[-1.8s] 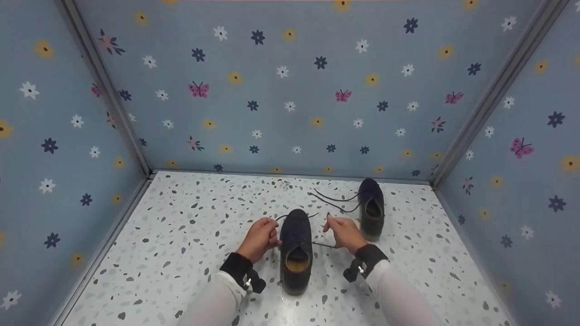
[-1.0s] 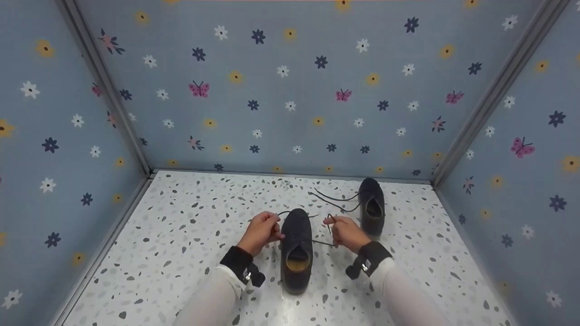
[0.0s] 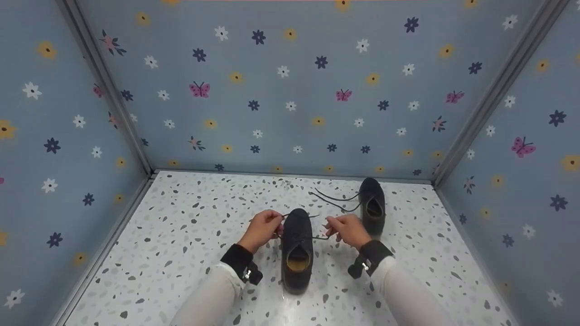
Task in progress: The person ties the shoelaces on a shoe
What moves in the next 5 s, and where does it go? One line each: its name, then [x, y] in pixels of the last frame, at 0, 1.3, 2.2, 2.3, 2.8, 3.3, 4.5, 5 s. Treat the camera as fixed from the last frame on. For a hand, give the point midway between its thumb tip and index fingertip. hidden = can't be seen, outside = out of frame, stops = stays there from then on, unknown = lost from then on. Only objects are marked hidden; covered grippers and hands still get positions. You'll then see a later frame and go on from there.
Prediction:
left hand: [276, 214] [279, 220] [283, 223] [282, 225] [280, 228] [275, 223] [267, 230] [267, 232]
right hand: [320, 219] [324, 212] [324, 206] [324, 205] [324, 204] [324, 204] [292, 194] [283, 198]

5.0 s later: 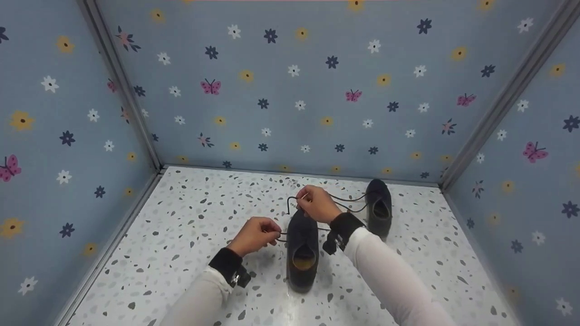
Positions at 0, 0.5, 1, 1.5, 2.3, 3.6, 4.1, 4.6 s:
left hand: [274, 229] [276, 229] [276, 223] [278, 217] [281, 216] [276, 214] [273, 222] [276, 236]
right hand: [291, 196] [287, 204] [306, 203] [313, 214] [285, 236] [302, 223] [307, 215] [310, 212]

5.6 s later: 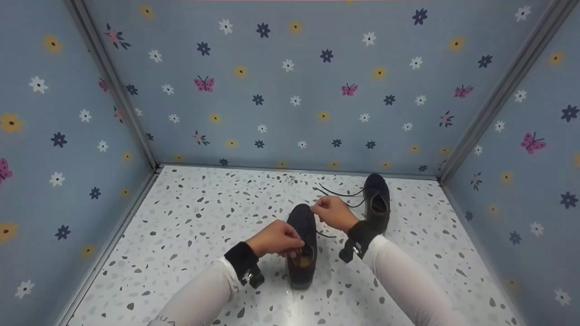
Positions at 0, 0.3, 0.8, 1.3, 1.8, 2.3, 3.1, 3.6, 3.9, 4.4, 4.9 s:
left hand: [296, 242] [298, 239] [300, 243] [293, 231] [295, 218] [302, 222] [300, 220] [297, 219] stops
right hand: [306, 206] [307, 206] [307, 207] [307, 206] [307, 206] [305, 205] [303, 205] [309, 206] [314, 214] [298, 240] [297, 243]

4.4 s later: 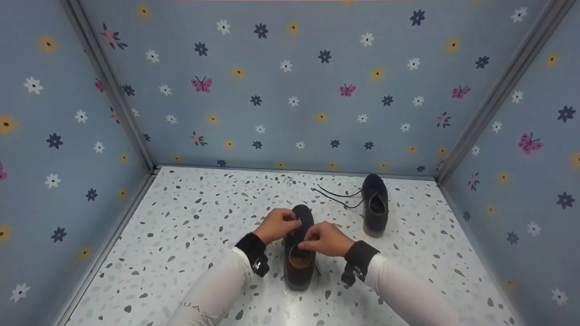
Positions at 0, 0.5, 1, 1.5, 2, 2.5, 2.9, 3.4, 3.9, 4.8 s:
left hand: [292, 220] [292, 220] [290, 221] [290, 221] [290, 223] [291, 225] [290, 225] [290, 226] [289, 230] [290, 232]
right hand: [297, 242] [295, 244] [304, 237] [307, 234] [306, 232] [300, 224] stops

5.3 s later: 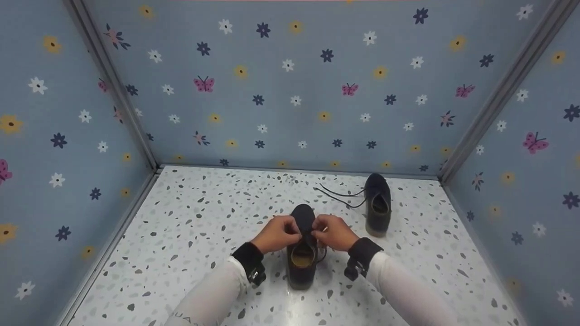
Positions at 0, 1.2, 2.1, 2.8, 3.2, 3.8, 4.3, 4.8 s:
left hand: [293, 232] [282, 212] [297, 222] [296, 223] stops
right hand: [307, 229] [304, 228] [303, 227] [304, 226] [308, 228] [293, 239] [290, 240] [298, 242]

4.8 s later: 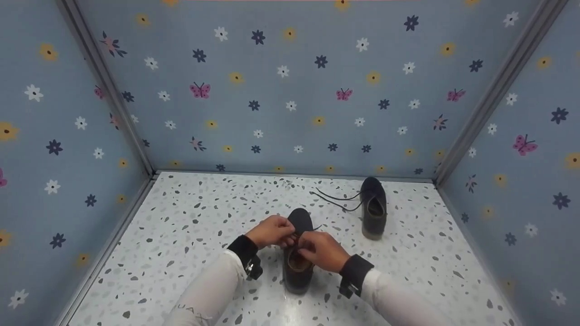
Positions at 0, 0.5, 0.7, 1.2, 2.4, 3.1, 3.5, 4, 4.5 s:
left hand: [289, 228] [287, 227] [286, 226] [285, 228] [278, 233] [278, 238] [272, 239] [265, 238] [263, 237]
right hand: [294, 246] [308, 240] [308, 238] [313, 236] [318, 234] [318, 234] [326, 231] [331, 235] [335, 234]

